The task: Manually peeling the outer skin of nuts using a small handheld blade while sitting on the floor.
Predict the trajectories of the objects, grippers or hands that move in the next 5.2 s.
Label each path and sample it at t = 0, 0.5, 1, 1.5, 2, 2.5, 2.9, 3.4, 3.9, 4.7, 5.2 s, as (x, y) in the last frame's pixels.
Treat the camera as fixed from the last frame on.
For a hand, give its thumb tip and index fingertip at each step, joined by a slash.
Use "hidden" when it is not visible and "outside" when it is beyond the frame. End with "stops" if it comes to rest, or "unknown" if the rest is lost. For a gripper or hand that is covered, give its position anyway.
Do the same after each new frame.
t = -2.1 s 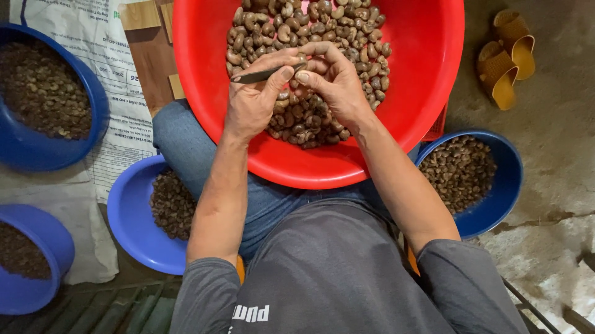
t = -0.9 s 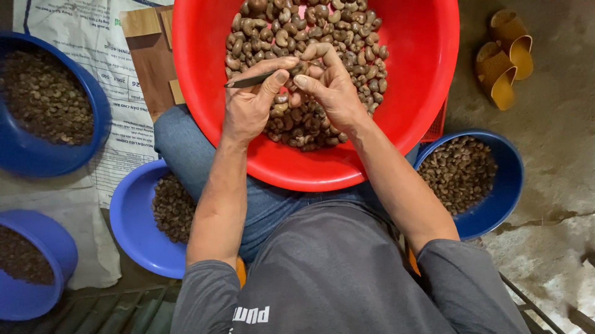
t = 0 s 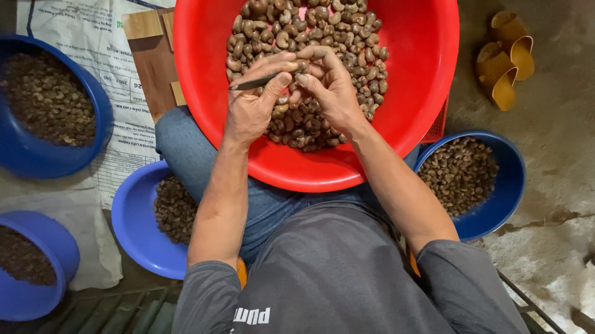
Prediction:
small dark blade: (260, 82) (261, 82) (257, 82) (253, 79) (244, 76) (241, 74) (255, 77) (249, 76) (240, 80) (239, 85) (235, 85)
brown cashew nut: (302, 68) (304, 65) (301, 72) (438, 72) hidden hidden hidden hidden hidden hidden hidden
left hand: (289, 79)/(294, 67) (289, 80)/(296, 66) (284, 78)/(289, 64) (278, 72)/(283, 63) (268, 65)/(272, 58) (263, 66)/(264, 53) (270, 70)/(270, 58) (271, 70)/(276, 57) (266, 76)/(274, 65) (269, 81)/(274, 70) (264, 78)/(270, 66)
right hand: (299, 79)/(301, 53) (306, 75)/(300, 51) (296, 82)/(299, 58) (423, 81)/(449, 64) (490, 153)/(506, 153) (408, 74)/(412, 53) (317, 87)/(306, 74) (297, 65)/(292, 53) (293, 76)/(295, 46) (294, 76)/(293, 53) (297, 76)/(289, 54)

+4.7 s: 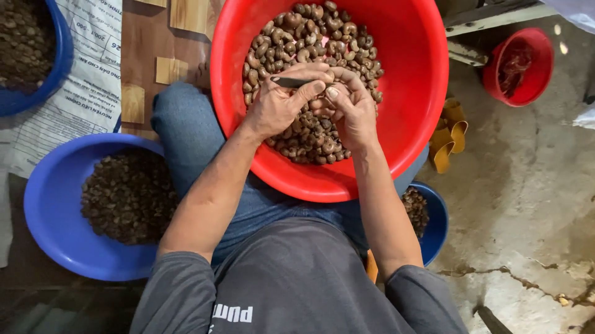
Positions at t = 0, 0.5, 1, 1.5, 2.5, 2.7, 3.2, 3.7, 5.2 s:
brown cashew nut: (330, 86) (331, 86) (325, 86) (328, 86) (387, 93) (472, 142) hidden hidden hidden
brown cashew nut: hidden hidden hidden hidden hidden hidden hidden (306, 100) (318, 80)
left hand: (323, 88)/(330, 80) (321, 84)/(329, 76) (317, 84)/(321, 72) (321, 86)/(327, 78) (318, 84)/(320, 77) (319, 85)/(320, 79) (317, 86)/(319, 78) (306, 74)/(306, 62) (313, 76)/(319, 67)
right hand: (333, 91)/(332, 72) (334, 92)/(330, 72) (321, 95)/(329, 73) (328, 92)/(325, 75) (383, 98)/(387, 80) (467, 145)/(483, 133) (460, 193)/(469, 187) (311, 110)/(309, 92) (324, 88)/(320, 69)

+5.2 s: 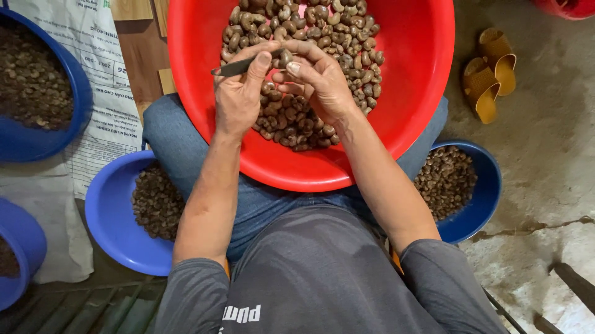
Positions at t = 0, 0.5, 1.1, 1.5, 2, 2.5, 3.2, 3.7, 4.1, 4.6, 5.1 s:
small dark blade: (241, 66) (240, 69) (242, 72) (246, 70) (252, 71) (244, 68) (248, 70) (247, 74) (245, 62) (237, 65) (206, 55)
left hand: (266, 59)/(274, 46) (267, 62)/(272, 45) (269, 65)/(278, 57) (273, 64)/(280, 54) (276, 65)/(283, 55) (271, 62)/(277, 48) (275, 64)/(279, 48) (276, 66)/(282, 53) (272, 52)/(275, 42) (262, 54)/(267, 44) (232, 47)/(250, 50)
right hand: (292, 66)/(286, 44) (300, 62)/(287, 44) (291, 72)/(293, 41) (289, 76)/(292, 45) (287, 76)/(290, 46) (287, 76)/(288, 48) (285, 73)/(284, 43) (303, 65)/(286, 56) (445, 99)/(452, 79) (489, 169)/(497, 163) (274, 87)/(261, 73)

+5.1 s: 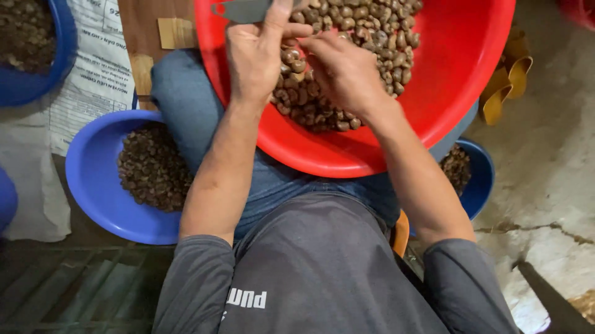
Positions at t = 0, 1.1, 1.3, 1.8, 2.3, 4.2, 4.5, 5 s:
small dark blade: (249, 10) (295, 34) (297, 33) (294, 30) (294, 31) hidden (252, 7) (271, 7)
left hand: (283, 5)/(299, 11) (325, 38)/(337, 24) (327, 34)/(338, 21) (326, 30)/(335, 18) (327, 32)/(337, 20) (250, 20)/(258, 16) (292, 2)/(290, 3) (306, 4)/outside
right hand: (313, 59)/(303, 41) (347, 38)/(339, 12) (342, 46)/(344, 16) (331, 53)/(347, 18) (336, 54)/(350, 26) (285, 55)/(299, 29) (311, 37)/(329, 3) (312, 23)/outside

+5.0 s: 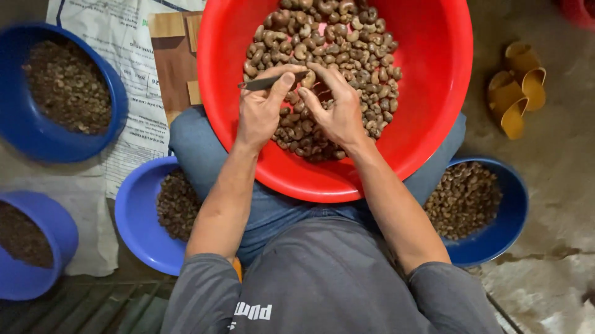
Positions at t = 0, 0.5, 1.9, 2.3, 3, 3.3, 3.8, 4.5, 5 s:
small dark blade: (266, 83) (263, 87) (257, 74) (241, 77) (249, 73) (270, 82) (269, 83) stops
brown cashew nut: hidden hidden hidden hidden (313, 60) (310, 57) (310, 66) (307, 70) (307, 73)
left hand: (292, 76)/(301, 70) (291, 76)/(299, 69) (277, 69)/(282, 56) (259, 67)/(265, 52) (269, 65)/(275, 54) (294, 76)/(299, 63) (293, 78)/(300, 66) (296, 81)/(302, 69) (291, 72)/(300, 67)
right hand: (303, 86)/(311, 57) (315, 83)/(304, 63) (511, 173)/(524, 168) (370, 80)/(365, 61) (312, 65)/(313, 50) (318, 59)/(315, 47) (311, 77)/(309, 49) (305, 86)/(308, 52) (301, 83)/(310, 57)

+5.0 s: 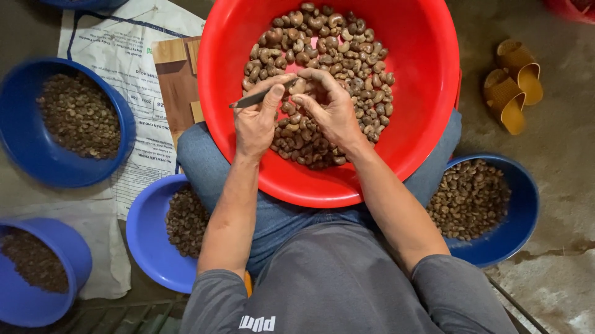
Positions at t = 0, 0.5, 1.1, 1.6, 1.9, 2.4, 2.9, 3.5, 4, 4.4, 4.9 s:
small dark blade: (258, 97) (257, 99) (247, 98) (253, 97) (252, 97) (257, 95) (255, 97) (255, 98) (249, 94) (247, 96) (244, 100)
left hand: (282, 87)/(290, 80) (282, 86)/(289, 81) (275, 86)/(282, 81) (278, 85)/(286, 81) (278, 85)/(286, 81) (282, 85)/(289, 78) (284, 87)/(291, 78) (277, 86)/(290, 78) (269, 84)/(272, 70) (268, 86)/(272, 73) (264, 90)/(266, 76)
right hand: (293, 96)/(299, 71) (290, 96)/(302, 73) (289, 99)/(301, 74) (293, 97)/(302, 74) (292, 98)/(303, 76) (301, 86)/(294, 73) (305, 83)/(302, 75) (314, 82)/(315, 78) (502, 137)/(506, 140) (497, 173)/(504, 170) (325, 75)/(318, 63)

